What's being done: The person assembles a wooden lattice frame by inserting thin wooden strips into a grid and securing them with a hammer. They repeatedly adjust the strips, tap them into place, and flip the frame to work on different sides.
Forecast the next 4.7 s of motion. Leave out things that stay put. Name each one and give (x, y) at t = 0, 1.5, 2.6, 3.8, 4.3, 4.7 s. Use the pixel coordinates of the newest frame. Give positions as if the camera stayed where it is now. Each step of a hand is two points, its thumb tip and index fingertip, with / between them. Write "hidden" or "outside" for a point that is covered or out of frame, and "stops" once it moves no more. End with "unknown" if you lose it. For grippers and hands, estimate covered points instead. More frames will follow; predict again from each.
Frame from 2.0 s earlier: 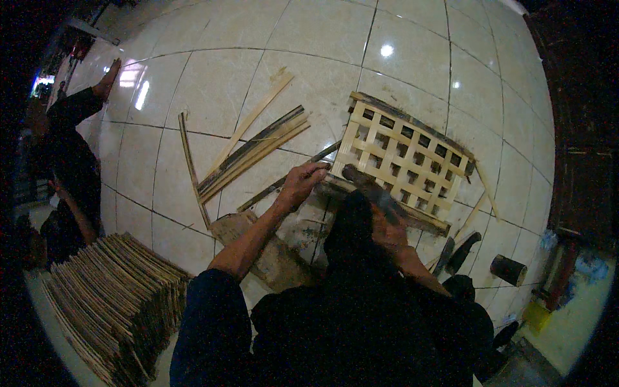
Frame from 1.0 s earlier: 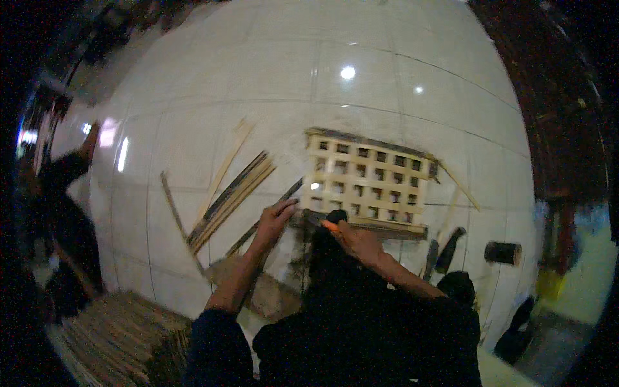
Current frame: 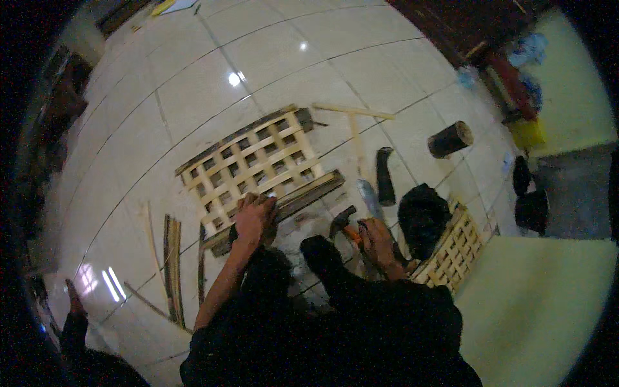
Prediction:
claw hammer with orange handle: (352, 233) (351, 233) (346, 220) (316, 212) (314, 211) (319, 195)
left hand: (272, 212)/(272, 201) (302, 235)/(304, 218) (283, 205)/(280, 200) (278, 209)/(274, 201) (277, 208)/(273, 200) (273, 206)/(268, 199)
right hand: (358, 232)/(358, 224) (306, 227)/(303, 225) (348, 232)/(347, 225) (319, 222)/(322, 214) (313, 223)/(315, 212) (321, 212)/(328, 207)

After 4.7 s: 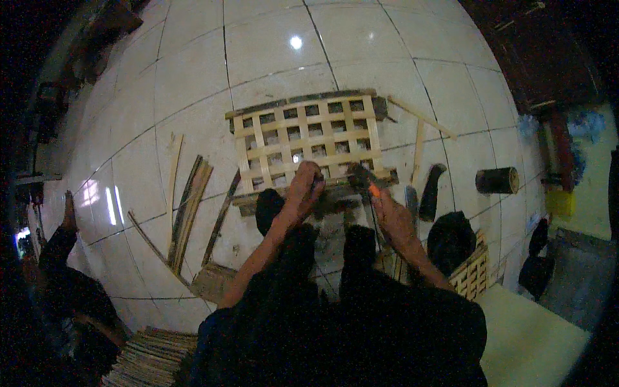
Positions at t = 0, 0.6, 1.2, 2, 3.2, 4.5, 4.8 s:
claw hammer with orange handle: (373, 192) (361, 203) (388, 220) (389, 226) (386, 221) (345, 205) (334, 204)
left hand: (318, 184)/(317, 177) (318, 184)/(319, 175) (330, 181)/(333, 166) (322, 213)/(321, 206) (280, 176)/(279, 169) (305, 183)/(303, 179) (304, 184)/(302, 180)
right hand: (367, 208)/(374, 205) (359, 211)/(363, 202) (387, 226)/(393, 218) (335, 219)/(339, 213) (381, 228)/(384, 220) (349, 217)/(350, 209) (337, 214)/(338, 205)

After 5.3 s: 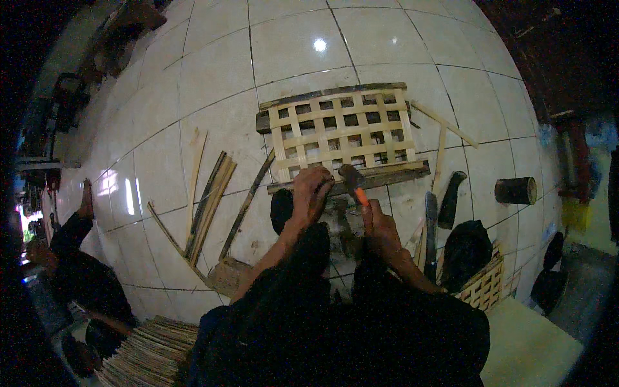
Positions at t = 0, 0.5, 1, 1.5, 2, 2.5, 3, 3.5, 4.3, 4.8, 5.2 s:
claw hammer with orange handle: (361, 196) (355, 196) (357, 196) (354, 195) (359, 202) (412, 237) stops
woven bamboo lattice frame: (341, 134) (342, 138) (341, 135) (343, 137) (343, 135) (350, 134) (343, 131) (345, 133) (348, 133) (349, 83) (345, 105)
long steel machete: (430, 230) (430, 230) (430, 230) (430, 230) (430, 230) (430, 230) (431, 229) (401, 219) (399, 214) (424, 229) (437, 242)
left hand: (328, 185)/(326, 179) (321, 188)/(321, 177) (321, 188)/(319, 177) (321, 187)/(319, 176) (320, 186)/(317, 175) (352, 187)/(354, 170) (361, 178)/(361, 160) (367, 177)/(362, 164) (365, 177)/(363, 161) (346, 78)/(344, 68) (335, 40)/(333, 29)
right hand: (361, 211)/(366, 208) (358, 211)/(363, 203) (372, 207)/(369, 201) (356, 209)/(358, 199) (362, 212)/(367, 211) (406, 248)/(413, 243) (421, 261)/(432, 254) (396, 256)/(405, 246) (388, 254)/(391, 251) (403, 256)/(408, 252) (413, 261)/(419, 258)

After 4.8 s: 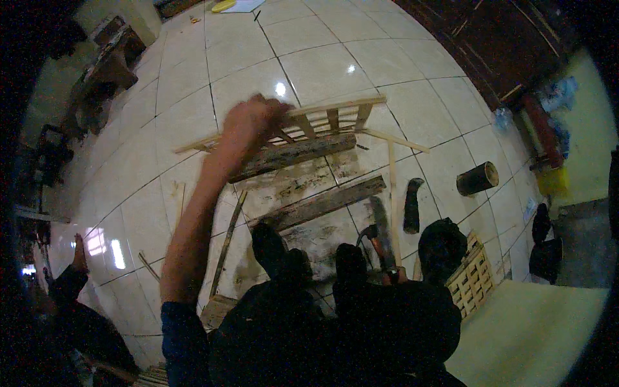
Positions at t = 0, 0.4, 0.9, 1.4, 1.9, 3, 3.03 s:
claw hammer with orange handle: (376, 249) (376, 249) (376, 249) (380, 251) (363, 157) (333, 142) (337, 139)
woven bamboo lattice frame: (290, 124) (291, 143) (300, 181) (294, 186) (292, 185) (287, 191) (286, 190)
long steel machete: (383, 235) (398, 244) (402, 240) (389, 211) stops
left hand: (280, 121)/(278, 113) (266, 93)/(266, 82) (296, 146)/(297, 138) (297, 159)/(292, 139) (307, 173)/(297, 150) (308, 178)/(298, 154) (309, 178)/(299, 154)
right hand: (379, 268)/(385, 264) (392, 272)/(397, 268) (388, 278)/(393, 273) (383, 271)/(388, 260) (365, 175)/(364, 174) (341, 159)/(346, 161) (341, 157)/(347, 159)

